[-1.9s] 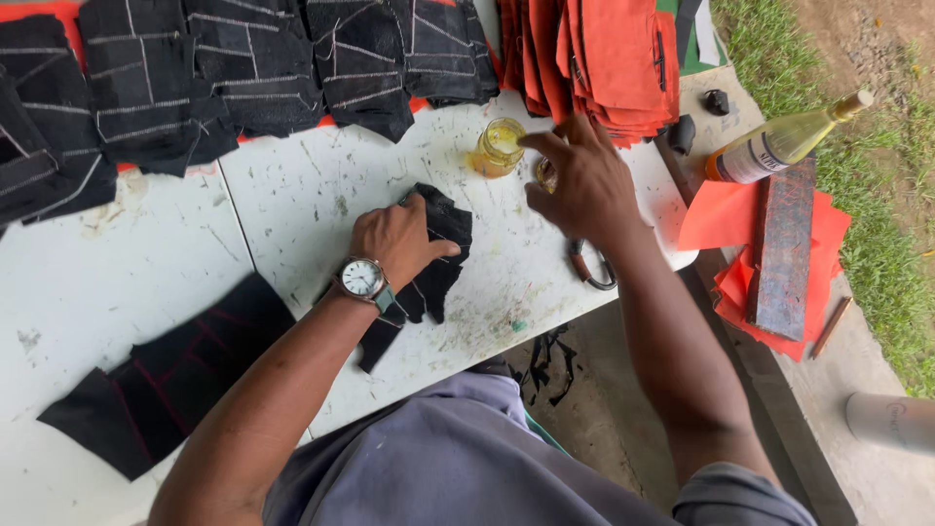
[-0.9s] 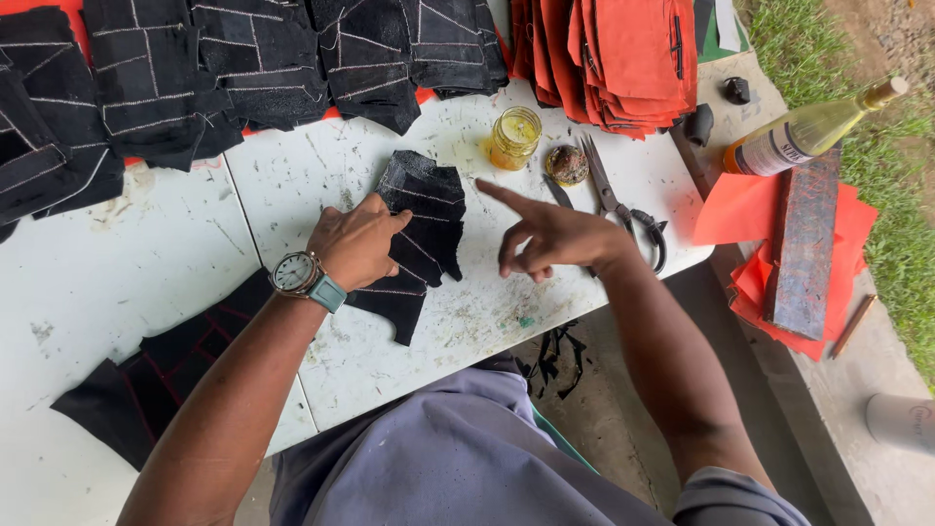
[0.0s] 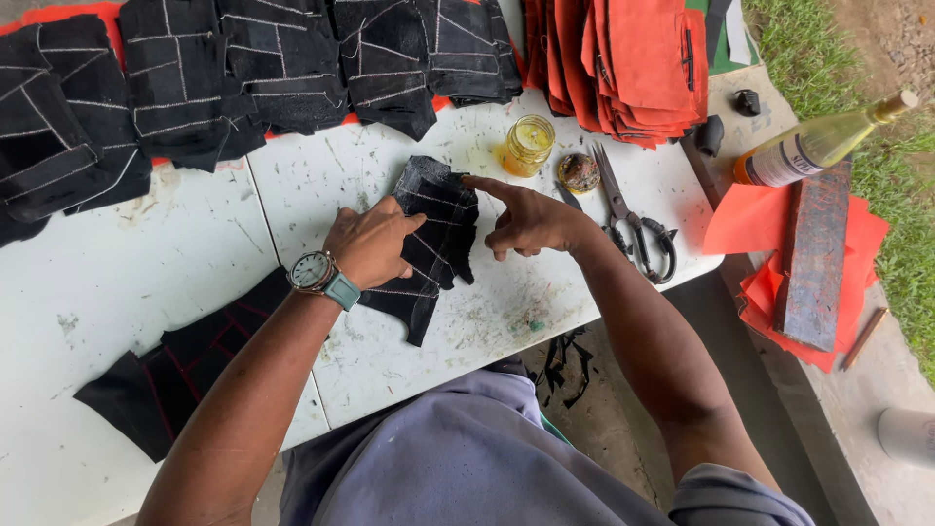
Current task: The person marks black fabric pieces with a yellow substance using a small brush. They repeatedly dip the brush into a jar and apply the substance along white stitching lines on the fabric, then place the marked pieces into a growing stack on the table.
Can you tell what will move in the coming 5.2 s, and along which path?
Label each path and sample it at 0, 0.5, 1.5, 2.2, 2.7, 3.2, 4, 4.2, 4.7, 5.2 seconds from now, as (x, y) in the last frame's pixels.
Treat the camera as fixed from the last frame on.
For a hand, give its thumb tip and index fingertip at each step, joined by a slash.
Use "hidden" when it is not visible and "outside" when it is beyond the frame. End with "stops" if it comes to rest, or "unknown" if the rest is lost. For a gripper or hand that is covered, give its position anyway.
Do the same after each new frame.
right hand: (506, 241)/(476, 174) (483, 294)/(449, 234) (499, 288)/(464, 224) (558, 169)/(550, 144) (556, 183)/(534, 153) (569, 173)/(535, 133) (497, 344)/(444, 277) (484, 333)/(440, 275) (480, 321)/(431, 276) (489, 263)/(449, 238)

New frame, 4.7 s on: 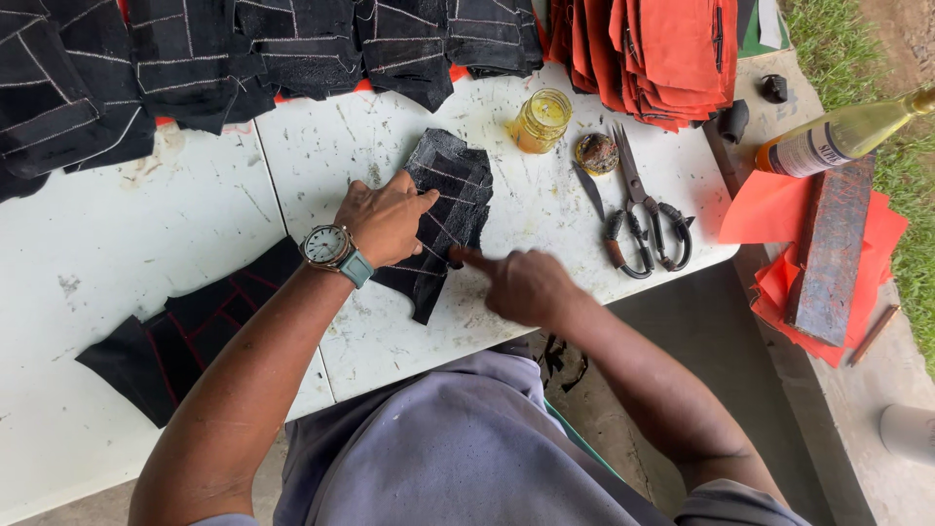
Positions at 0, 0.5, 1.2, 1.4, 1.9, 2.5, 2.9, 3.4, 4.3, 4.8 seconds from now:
black fabric piece with white stitching: (437, 222) (436, 228) (447, 221) (442, 220) (440, 215) (442, 227) (495, 174) (440, 222) stops
small glass jar of yellow glue: (542, 121) (542, 121) (542, 121) (542, 121) (542, 121) (542, 121) (560, 139) (546, 145) stops
left hand: (418, 254)/(435, 197) (416, 256)/(431, 200) (463, 235)/(423, 213) (440, 232)/(414, 198) (454, 234)/(447, 211) (442, 253)/(449, 223) (499, 196)/(488, 157) (437, 226)/(434, 189) (438, 249)/(443, 199) (435, 252)/(442, 205)
right hand: (490, 304)/(441, 256) (500, 245)/(460, 218) (561, 150)/(557, 131) (564, 155)/(558, 135) (566, 153)/(561, 137) (571, 168)/(565, 133) (576, 162)/(570, 139) (607, 165)/(600, 88) (530, 314)/(500, 240) (513, 313)/(478, 270)

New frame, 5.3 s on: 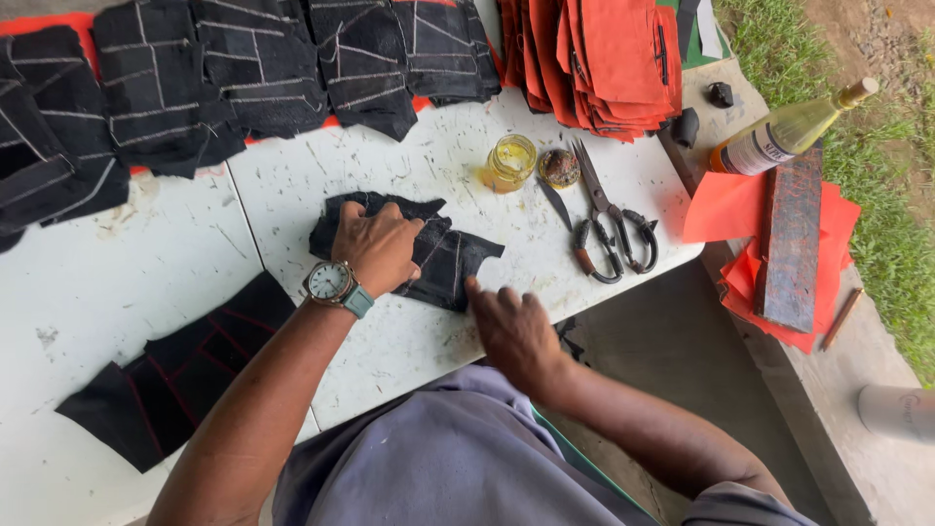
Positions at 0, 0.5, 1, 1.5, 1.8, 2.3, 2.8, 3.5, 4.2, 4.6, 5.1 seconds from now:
black fabric piece with white stitching: (421, 251) (421, 249) (419, 247) (426, 255) (410, 258) (412, 245) (407, 260) outside (246, 41) stops
black fabric piece with red and white stitching: (175, 371) (175, 371) (175, 371) (175, 371) (175, 371) (175, 371) (175, 371) (175, 371) (188, 369) (316, 279) (385, 243)
left hand: (415, 269)/(415, 227) (415, 272)/(417, 230) (414, 265)/(417, 218) (418, 279)/(425, 204) (353, 241)/(312, 203) (410, 288)/(405, 284) (400, 303)/(366, 257) (253, 36)/outside (249, 341)/(202, 317) (284, 227)/(279, 205) (317, 258)/(346, 247)
right hand: (492, 315)/(473, 268) (492, 284)/(469, 285) (513, 312)/(461, 287) (504, 284)/(504, 224) (500, 288)/(510, 221) (483, 306)/(515, 222) (480, 309)/(520, 241) (483, 314)/(506, 258) (474, 307)/(497, 249) (501, 291)/(513, 242) (544, 196)/(516, 156)

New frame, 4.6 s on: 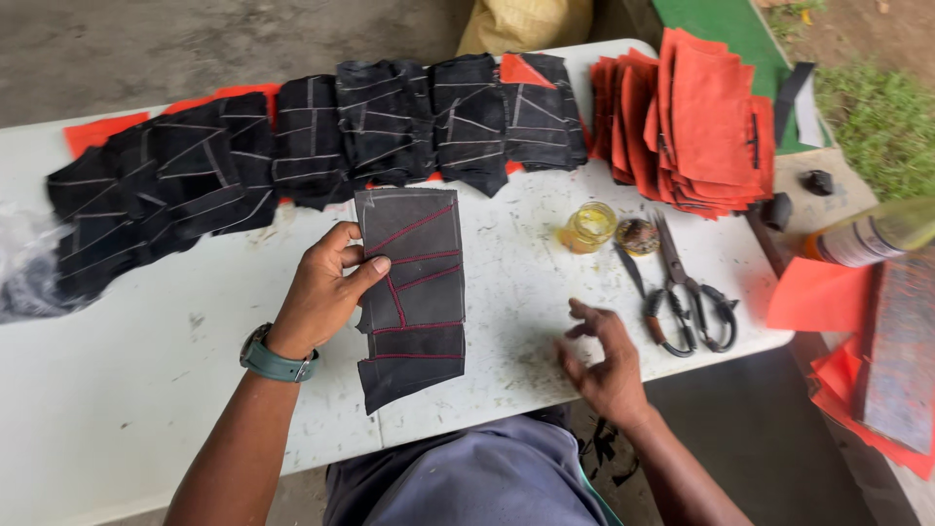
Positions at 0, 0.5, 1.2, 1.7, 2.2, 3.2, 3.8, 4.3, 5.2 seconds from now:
black fabric piece with red and white stitching: (412, 295) (467, 272) (473, 260) (480, 273) (469, 277) (476, 277) (487, 265) stops
left hand: (385, 261)/(383, 243) (403, 292)/(428, 286) (441, 286)/(458, 264) (463, 313)/(484, 272) (463, 313)/(483, 272) (465, 315)/(485, 274) (477, 300)/(491, 259) stops
right hand: (561, 344)/(576, 298) (612, 261)/(588, 222) (659, 262)/(616, 231) (568, 325)/(551, 254) (538, 398)/(495, 343) (566, 310)/(542, 261) (612, 249)/(596, 220) (625, 240)/(596, 212) (538, 409)/(492, 343)

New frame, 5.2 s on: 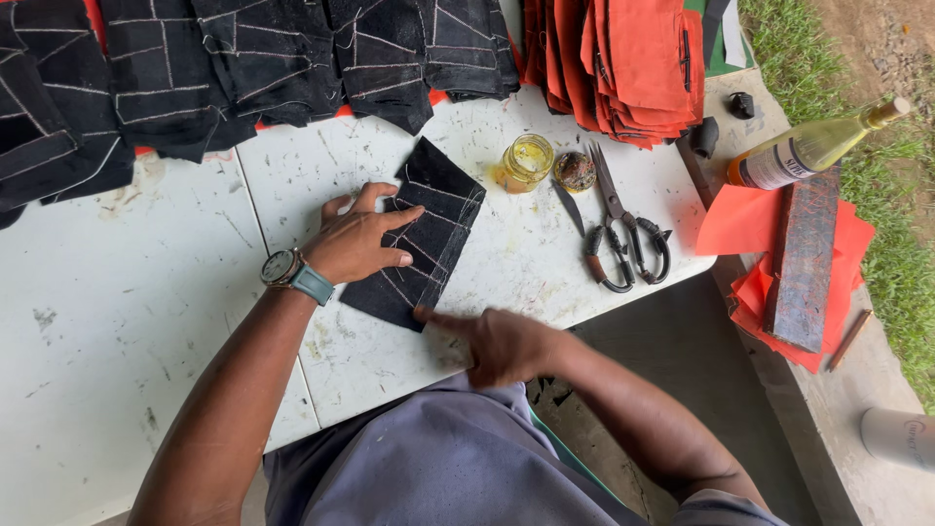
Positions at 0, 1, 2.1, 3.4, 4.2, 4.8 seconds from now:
black fabric piece with red and white stitching: (419, 235) (422, 240) (419, 241) (418, 241) (420, 238) (388, 251)
left hand: (407, 264)/(418, 216) (409, 266)/(421, 217) (409, 266)/(420, 216) (408, 269)/(419, 220) (409, 269)/(422, 219) (409, 266)/(381, 231)
right hand: (483, 372)/(429, 307) (501, 277)/(461, 232) (492, 307)/(446, 266) (530, 180)/(530, 170) (478, 321)/(455, 244) (531, 221)/(536, 184)

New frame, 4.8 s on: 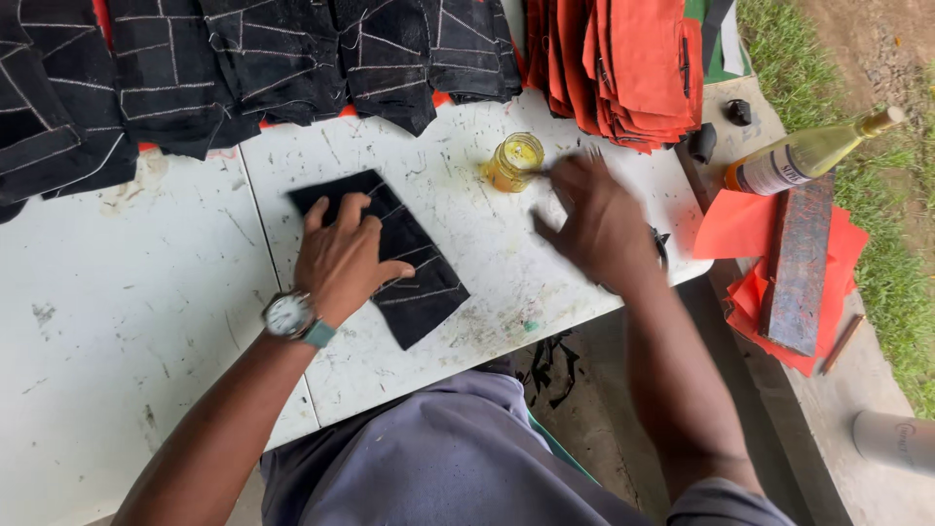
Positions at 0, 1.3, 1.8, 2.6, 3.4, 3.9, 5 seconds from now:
black fabric piece with red and white stitching: (383, 251) (380, 215) (382, 218) (384, 219) (385, 218) (421, 263) (416, 247)
left hand: (404, 267)/(375, 232) (413, 275)/(422, 235) (415, 276)/(423, 234) (402, 270)/(417, 233) (408, 266)/(422, 230) (430, 245)/(424, 231) (395, 291)/(412, 226)
right hand: (527, 221)/(532, 185) (519, 308)/(478, 225) (498, 315)/(452, 253) (514, 258)/(479, 217) (502, 275)/(461, 247) (548, 204)/(517, 167) (504, 252)/(482, 182)

